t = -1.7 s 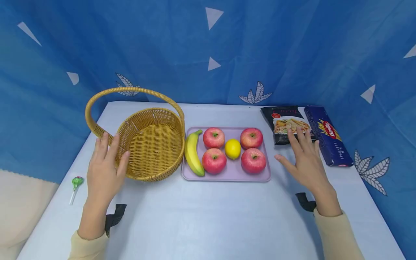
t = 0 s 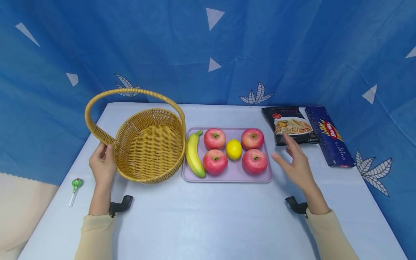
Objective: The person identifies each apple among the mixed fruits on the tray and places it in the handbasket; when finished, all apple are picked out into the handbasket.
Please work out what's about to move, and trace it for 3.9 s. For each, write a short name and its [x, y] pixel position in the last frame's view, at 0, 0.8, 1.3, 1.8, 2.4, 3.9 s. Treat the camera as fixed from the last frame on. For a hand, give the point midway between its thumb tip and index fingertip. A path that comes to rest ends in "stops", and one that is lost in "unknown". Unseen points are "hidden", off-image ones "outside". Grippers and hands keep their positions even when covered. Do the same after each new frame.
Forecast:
red apple: [255, 162] [255, 162] [255, 162] [255, 162] [255, 162] [239, 150]
right hand: [278, 143] [269, 150] [264, 153] [259, 158] [256, 161] [240, 150]

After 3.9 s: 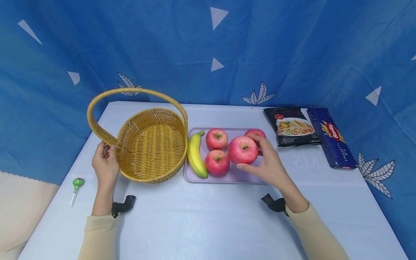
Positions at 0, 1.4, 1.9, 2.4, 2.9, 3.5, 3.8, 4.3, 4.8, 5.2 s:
red apple: [242, 151] [148, 134] [145, 128] [148, 131] [148, 135] stops
right hand: [243, 150] [146, 131] [142, 128] [145, 132] [146, 139] [145, 137] [145, 136] [142, 132] [152, 147] [200, 147]

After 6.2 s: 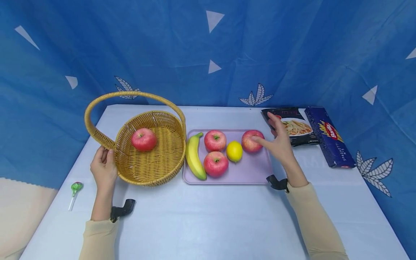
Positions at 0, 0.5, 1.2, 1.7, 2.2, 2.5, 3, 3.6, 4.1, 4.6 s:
red apple: [253, 142] [253, 142] [253, 142] [254, 141] [254, 141] [255, 141] [257, 138] [244, 139] [219, 142] [184, 145]
right hand: [262, 124] [260, 128] [259, 134] [254, 138] [254, 139] [256, 138] [258, 135] [245, 135] [217, 140] [181, 143]

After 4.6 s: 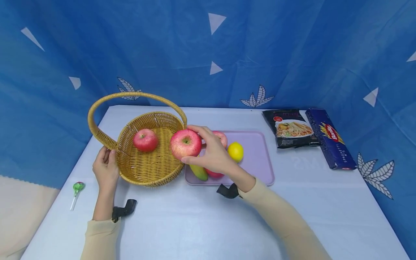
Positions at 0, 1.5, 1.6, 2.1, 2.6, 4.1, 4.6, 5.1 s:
red apple: [186, 145] [161, 133] [161, 133] [162, 134] [163, 134] [166, 136] stops
right hand: [182, 143] [159, 131] [159, 131] [160, 133] [161, 132] [185, 162] [215, 157] [219, 156]

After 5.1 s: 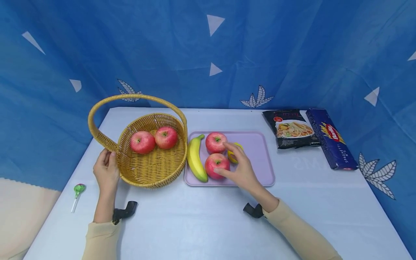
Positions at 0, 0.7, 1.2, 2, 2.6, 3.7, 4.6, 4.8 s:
red apple: [217, 166] [217, 166] [217, 165] [217, 166] [217, 166] [180, 155] [146, 160] [144, 160]
right hand: [219, 157] [215, 160] [215, 162] [215, 166] [214, 166] [175, 154] [142, 160] [141, 160]

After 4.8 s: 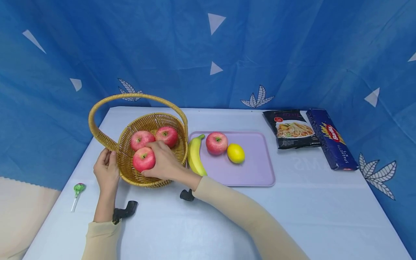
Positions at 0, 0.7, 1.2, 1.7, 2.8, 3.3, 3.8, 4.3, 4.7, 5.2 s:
right hand: [141, 160] [136, 161] [136, 163] [137, 164] [143, 172] [190, 156] [220, 130] [220, 130] [219, 133] [218, 136]

